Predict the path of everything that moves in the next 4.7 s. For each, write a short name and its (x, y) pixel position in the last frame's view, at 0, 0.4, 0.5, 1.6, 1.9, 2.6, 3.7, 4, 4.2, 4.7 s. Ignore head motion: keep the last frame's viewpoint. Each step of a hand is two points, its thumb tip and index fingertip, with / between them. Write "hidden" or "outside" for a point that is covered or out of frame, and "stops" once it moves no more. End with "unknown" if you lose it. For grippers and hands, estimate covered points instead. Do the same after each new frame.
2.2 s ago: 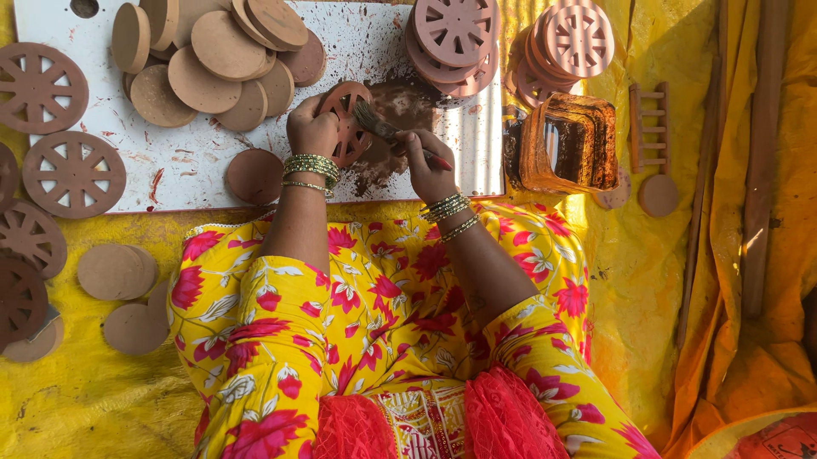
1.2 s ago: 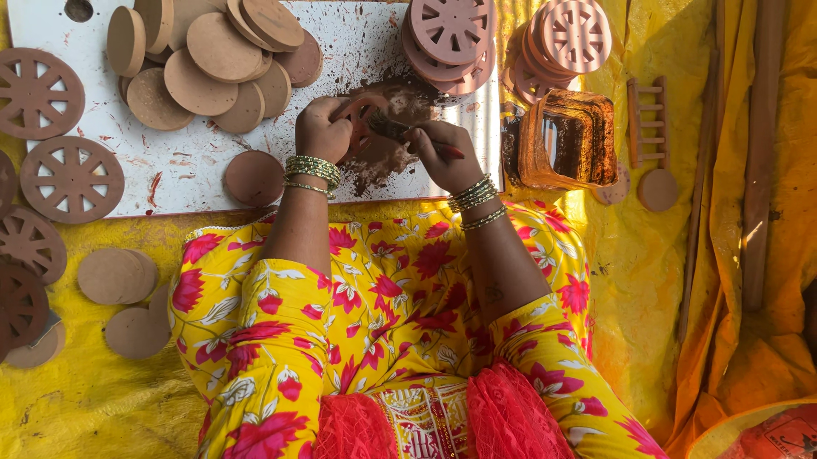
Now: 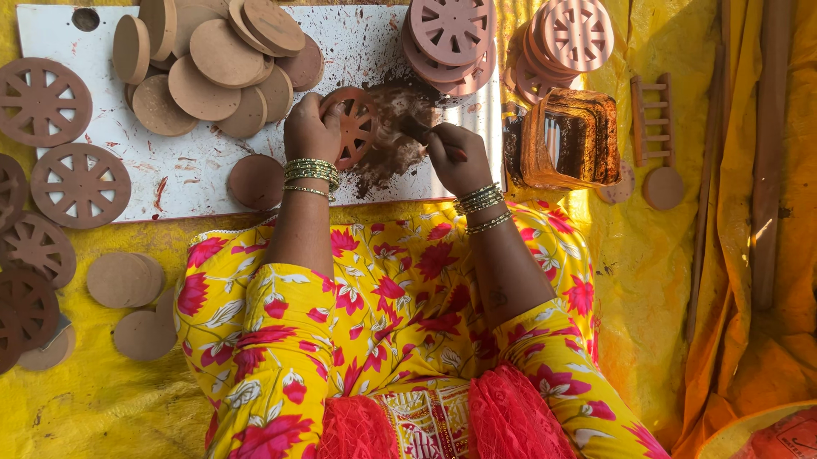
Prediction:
paintbrush with red-tipped handle: (430, 138) (393, 140) (398, 142) (388, 146) (387, 150) (421, 126) (400, 142) (405, 134) (399, 142) (394, 140)
right hand: (429, 136)/(427, 135) (399, 152)/(393, 142) (401, 153)/(397, 138) (387, 156)/(392, 149) (385, 159)/(392, 155) (419, 126)/(421, 126) (397, 147)/(402, 143) (404, 140)/(407, 137) (396, 145)/(401, 144) (391, 147)/(397, 145)

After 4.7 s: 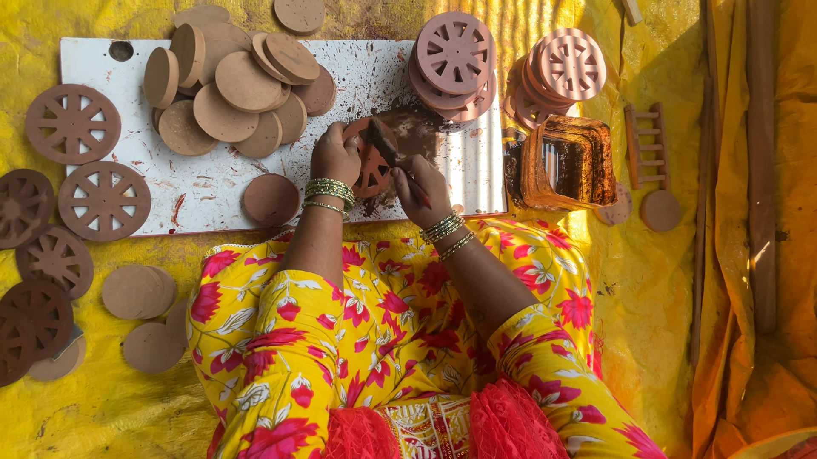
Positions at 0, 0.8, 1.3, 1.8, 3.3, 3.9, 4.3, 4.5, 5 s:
paintbrush with red-tipped handle: (400, 163) (406, 167) (409, 161) (411, 169) (420, 163) (409, 162) (397, 173) (401, 165) (408, 163)
right hand: (397, 170)/(402, 168) (404, 169)/(410, 168) (408, 163)/(413, 165) (414, 166)/(413, 166) (421, 159)/(422, 165) (410, 162)/(417, 167) (397, 179)/(405, 176) (399, 174)/(405, 169) (406, 166)/(412, 166)

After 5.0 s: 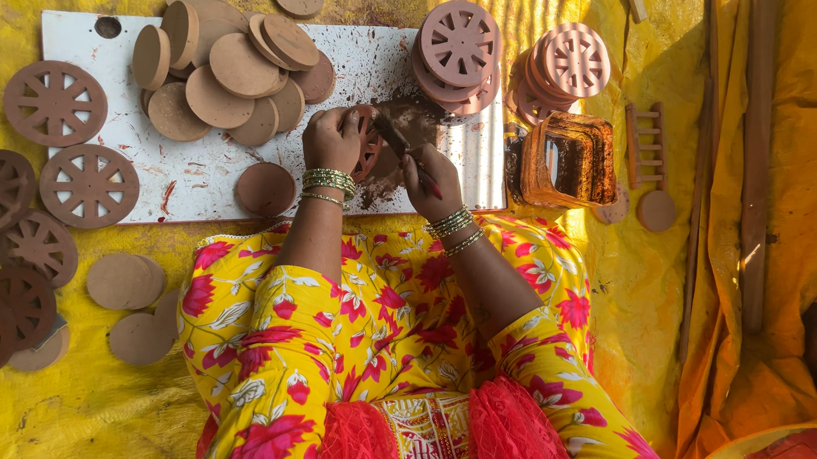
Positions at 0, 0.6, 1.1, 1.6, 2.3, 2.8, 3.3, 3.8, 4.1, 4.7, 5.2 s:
brown spoked toy wheel: (361, 143) (349, 133) (360, 153) (361, 168) (361, 167) (364, 163) (366, 157) (372, 146) (370, 146) (378, 147) (373, 153)
paintbrush with red-tipped handle: (407, 156) (401, 166) (419, 149) (405, 161) (395, 160) (409, 150) (422, 143) (423, 146) (427, 150) (421, 153) (411, 160)
left hand: (354, 113)/(349, 114) (339, 103)/(334, 105) (341, 112)/(339, 131) (338, 126)/(334, 144) (341, 130)/(336, 146) (346, 127)/(339, 141) (351, 122)/(343, 131) (366, 121)/(355, 125) (368, 120)/(356, 122) (384, 125)/(373, 130) (372, 130)/(357, 139)
right hand: (404, 158)/(411, 159) (403, 159)/(410, 166) (419, 156)/(424, 150) (402, 173)/(404, 164) (396, 172)/(395, 160) (407, 161)/(408, 150) (421, 146)/(424, 141) (422, 143)/(426, 145) (424, 144)/(426, 151) (417, 147)/(424, 152) (403, 158)/(409, 160)

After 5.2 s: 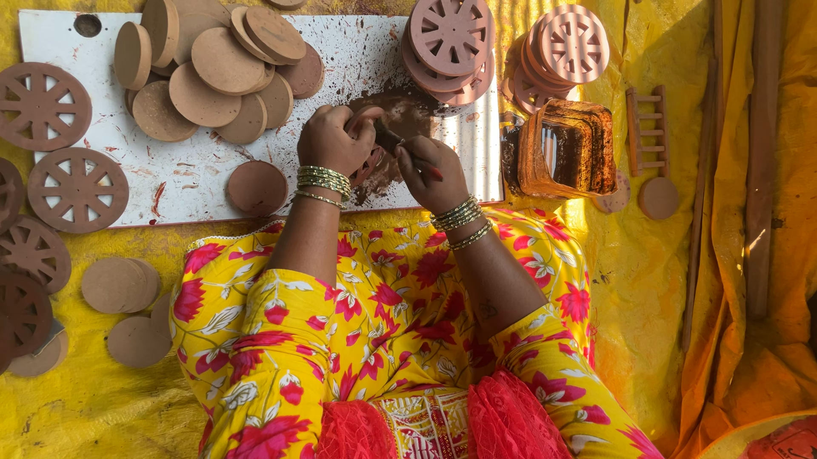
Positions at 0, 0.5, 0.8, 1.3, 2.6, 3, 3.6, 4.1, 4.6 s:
brown spoked toy wheel: (368, 147) (358, 146) (349, 148) (351, 154) (358, 151) (358, 146) (370, 142) stops
paintbrush with red-tipped handle: (406, 153) (399, 147) (398, 150) (397, 153) (395, 154) (403, 148) (429, 144) stops
left hand: (366, 123)/(351, 132) (350, 115)/(341, 114) (338, 113)/(330, 116) (337, 120)/(331, 117) (347, 116)/(335, 110) (349, 113)/(339, 106) (377, 125)/(373, 112) stops
right hand: (398, 151)/(403, 152) (400, 154)/(401, 149) (396, 163)/(396, 156) (394, 165)/(393, 157) (393, 159)/(393, 153) (400, 151)/(403, 147) (428, 130)/(428, 146) stops

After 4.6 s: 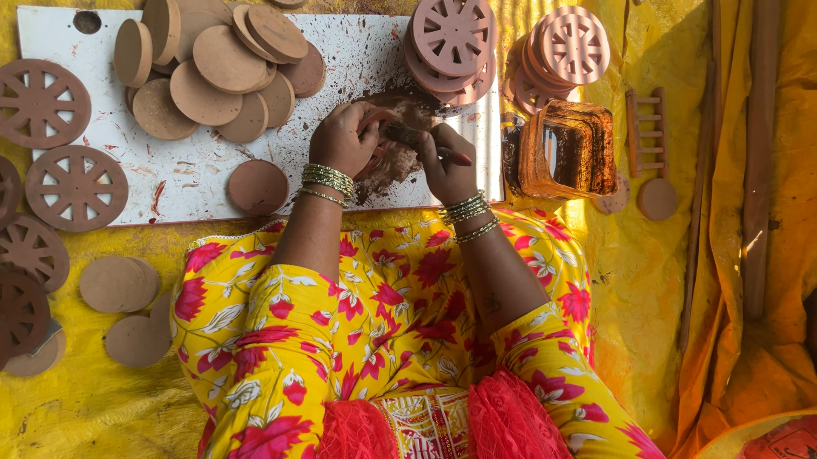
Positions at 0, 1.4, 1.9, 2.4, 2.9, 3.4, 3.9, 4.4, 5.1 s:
brown spoked toy wheel: (371, 140) (347, 136) (343, 138) (350, 146) (361, 134) (362, 134) (326, 110) (306, 72) (321, 115)
paintbrush with red-tipped handle: (425, 143) (394, 154) (392, 150) (401, 153) (424, 137) (432, 138) (469, 124) (530, 118) (455, 151)
left hand: (374, 126)/(371, 111) (333, 106)/(328, 99) (326, 107)/(320, 102) (346, 115)/(323, 127) (360, 118)/(348, 100) (360, 117)/(352, 105) (318, 83)/(298, 66) (274, 30)/outside (311, 77)/(305, 58)
right hand: (424, 134)/(428, 147) (395, 162)/(396, 155) (388, 156)/(390, 151) (393, 153)/(401, 155) (420, 129)/(420, 138) (428, 124)/(429, 137) (492, 104)/(474, 106) (592, 134)/(557, 118) (474, 123)/(447, 127)

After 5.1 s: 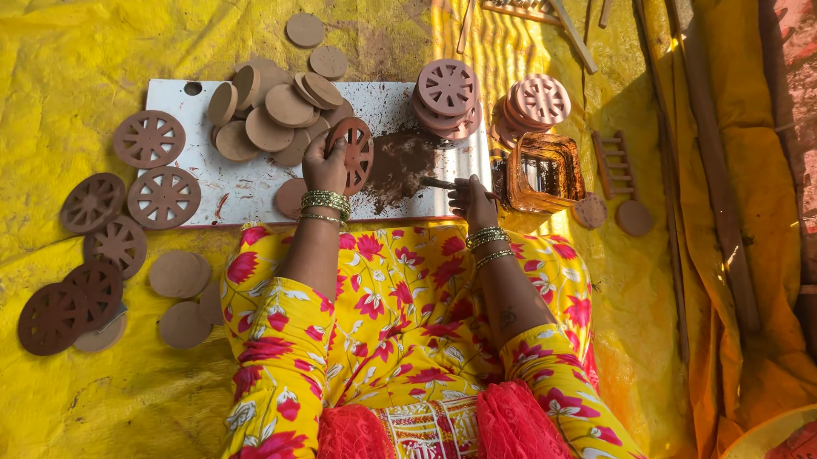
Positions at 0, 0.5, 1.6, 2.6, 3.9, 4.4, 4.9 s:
brown spoked toy wheel: (349, 156) (359, 170) (369, 180) (375, 178) stops
paintbrush with red-tipped handle: (457, 187) (435, 189) (429, 180) (418, 185) (407, 187) (447, 177) (399, 190)
left hand: (343, 126)/(340, 114) (357, 150)/(352, 143) (366, 166)/(364, 154) (371, 172)/(370, 156) (373, 172)/(374, 161) (361, 163)/(359, 155) (362, 158)/(366, 153)
right hand: (471, 163)/(450, 169) (437, 181)/(433, 180) (435, 181)/(431, 178) (421, 186)/(419, 182) (412, 198)/(409, 189) (456, 177)/(445, 173) (406, 202)/(400, 194)

